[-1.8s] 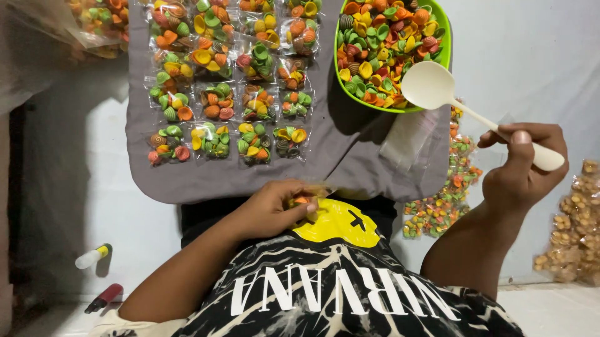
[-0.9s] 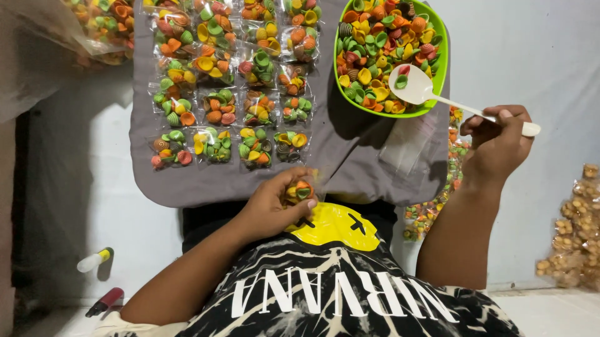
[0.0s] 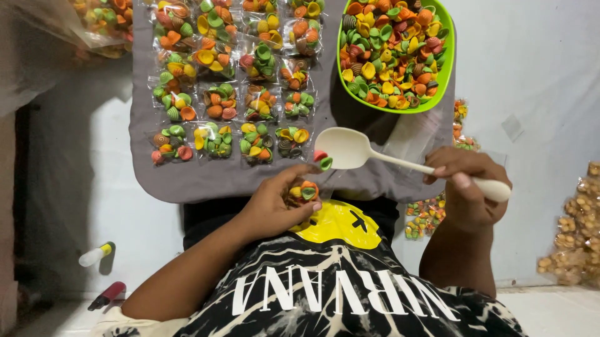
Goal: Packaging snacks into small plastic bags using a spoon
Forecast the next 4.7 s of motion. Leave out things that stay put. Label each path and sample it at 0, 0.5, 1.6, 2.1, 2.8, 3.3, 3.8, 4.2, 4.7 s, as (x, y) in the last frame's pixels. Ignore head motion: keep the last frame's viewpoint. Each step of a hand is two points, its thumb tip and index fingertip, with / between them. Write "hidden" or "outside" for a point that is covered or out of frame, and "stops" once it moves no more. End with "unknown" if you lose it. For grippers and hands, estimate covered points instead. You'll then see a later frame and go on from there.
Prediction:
white plastic spoon: (394, 160) (478, 117) (469, 111) (402, 164) (430, 89) (411, 91) stops
small clear plastic snack bag: (304, 192) (307, 188) (308, 183) (309, 182) (312, 193) (302, 178) (309, 183) (312, 181) (316, 179)
left hand: (318, 206)/(318, 169) (315, 206)/(317, 177) (317, 202)/(317, 168) (319, 203)/(317, 170) (316, 202)/(318, 180) (307, 184)/(314, 161) (312, 182)/(316, 169) (308, 178)/(320, 165) (312, 181)/(318, 163)
right hand: (458, 181)/(441, 173) (532, 149)/(517, 147) (530, 121)/(520, 128) (469, 190)/(453, 180) (462, 124)/(460, 115) (441, 136)/(418, 132) (330, 200)/(336, 167) (324, 174)/(324, 173) (333, 167)/(328, 169)

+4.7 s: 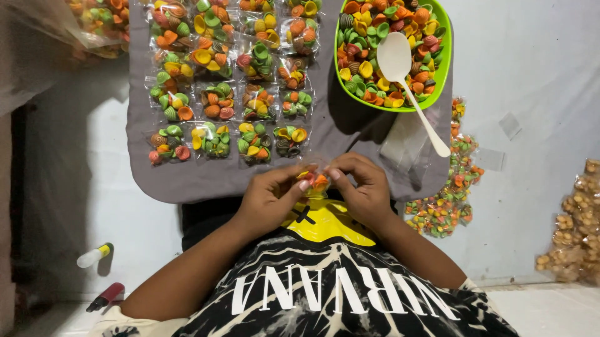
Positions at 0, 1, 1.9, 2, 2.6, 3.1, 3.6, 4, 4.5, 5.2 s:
small clear plastic snack bag: (314, 180) (311, 181) (313, 197) (314, 199) (312, 221) (312, 235) (317, 229) (310, 225) (315, 169) (317, 155)
left hand: (310, 182)/(316, 164) (304, 174)/(310, 169) (304, 178)/(314, 172) (308, 176)/(320, 170) (301, 206)/(311, 199) (311, 251)/(313, 228) (310, 231)/(314, 220) (310, 237)/(319, 200) (321, 184)/(319, 171) (320, 169)/(316, 157)
right hand: (331, 167)/(326, 170) (321, 178)/(322, 174) (326, 177)/(319, 174) (326, 179)/(320, 176) (327, 206)/(321, 203) (331, 226)/(320, 225) (322, 240)/(315, 220) (320, 228)/(310, 216) (331, 192)/(342, 157) (332, 170)/(333, 147)

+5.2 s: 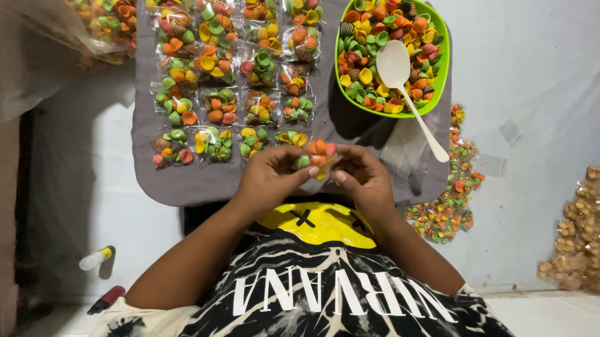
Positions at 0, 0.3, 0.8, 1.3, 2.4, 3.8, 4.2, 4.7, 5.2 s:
small clear plastic snack bag: (317, 158) (296, 86) (297, 74) (297, 75) (293, 77) stops
small clear plastic snack bag: hidden hidden hidden hidden hidden (438, 186) (349, 203) (321, 179) (319, 192)
left hand: (320, 172)/(315, 160) (306, 99)/(295, 89) (302, 80)/(290, 80) (303, 84)/(279, 78) (300, 199)/(300, 152) (307, 213)/(309, 192) (329, 230)/(326, 165) (298, 180)/(306, 176) (309, 189)/(307, 191)
right hand: (332, 173)/(333, 150) (327, 169)/(324, 154) (327, 168)/(326, 157) (328, 167)/(325, 157) (380, 174)/(394, 151) (438, 188)/(438, 193) (366, 201)/(356, 202) (353, 173)/(346, 173) (312, 204)/(318, 169)

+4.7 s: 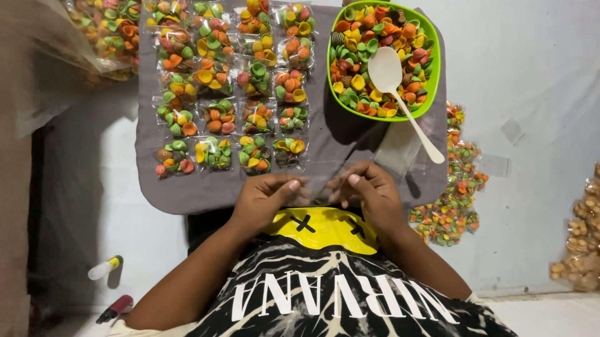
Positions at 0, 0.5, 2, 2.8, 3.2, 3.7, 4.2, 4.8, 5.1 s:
small clear plastic snack bag: (321, 183) (319, 196) (316, 205) (320, 182) (311, 181) (313, 188) (307, 192) (306, 182) (314, 192)
left hand: (298, 185)/(306, 181) (308, 194)/(306, 196) (309, 209)/(310, 209) (326, 228)/(311, 166) (296, 186)/(300, 183) (293, 185)/(300, 200) (290, 182)/(303, 191) (294, 183)/(302, 194) (321, 214)/(302, 161)
right hand: (351, 177)/(345, 177) (312, 209)/(316, 174) (322, 213)/(321, 206) (333, 175)/(334, 171) (325, 187)/(321, 173) (334, 187)/(322, 181) (327, 192)/(311, 187) (326, 198)/(307, 169) (325, 207)/(308, 182)

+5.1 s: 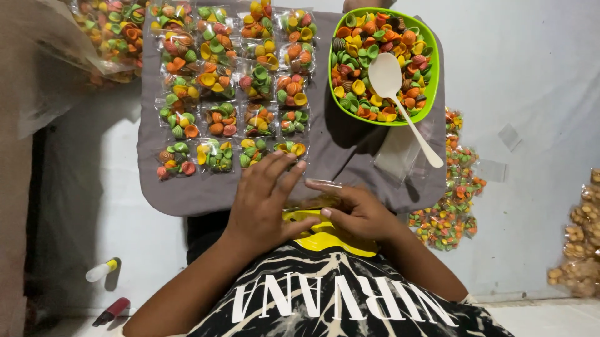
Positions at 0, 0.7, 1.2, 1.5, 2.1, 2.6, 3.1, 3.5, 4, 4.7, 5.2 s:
white plastic spoon: (400, 108) (400, 108) (400, 108) (407, 109) (427, 97) (462, 103) (451, 104) (441, 106) (454, 123) (380, 179) (461, 116)
left hand: (323, 217)/(304, 164) (309, 207)/(306, 178) (310, 208)/(311, 177) (309, 204)/(311, 179) (309, 204)/(311, 180) (307, 204)/(309, 180) (307, 204)/(309, 180) (307, 206)/(313, 180) (307, 205)/(310, 178) (308, 204)/(307, 176) (305, 205)/(305, 178)
right hand: (326, 210)/(310, 185) (327, 203)/(322, 182) (411, 156)/(443, 125) (442, 147)/(442, 135) (459, 123)/(449, 115) (482, 139)/(471, 125) (469, 133)/(457, 122) (472, 130)/(458, 121) (493, 151)/(484, 144) (429, 203)/(415, 198) (491, 142)/(484, 136)

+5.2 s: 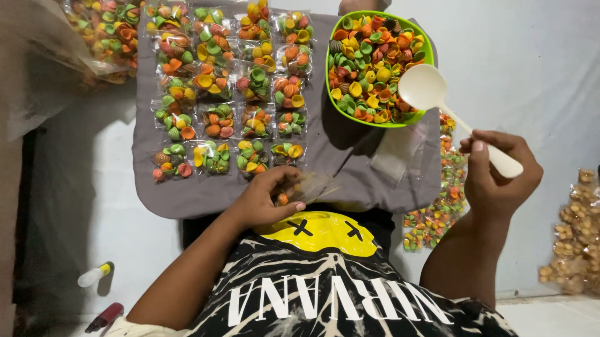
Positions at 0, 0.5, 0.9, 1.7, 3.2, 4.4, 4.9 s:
white plastic spoon: (454, 116) (439, 109) (447, 120) (380, 173) (384, 165) (363, 167) (363, 167)
small clear plastic snack bag: (306, 190) (306, 189) (307, 189) (305, 189) (308, 202) (317, 209) (312, 207)
left hand: (301, 205)/(301, 178) (301, 205)/(301, 179) (301, 205)/(301, 179) (302, 205)/(302, 176) (304, 202)/(309, 186) (308, 203)/(312, 197) (299, 196)/(302, 188)
right hand: (483, 142)/(476, 136) (473, 121)/(462, 118) (487, 137)/(478, 134) (425, 190)/(412, 185) (420, 188)/(409, 182) (336, 212)/(341, 227) (343, 212)/(345, 224)

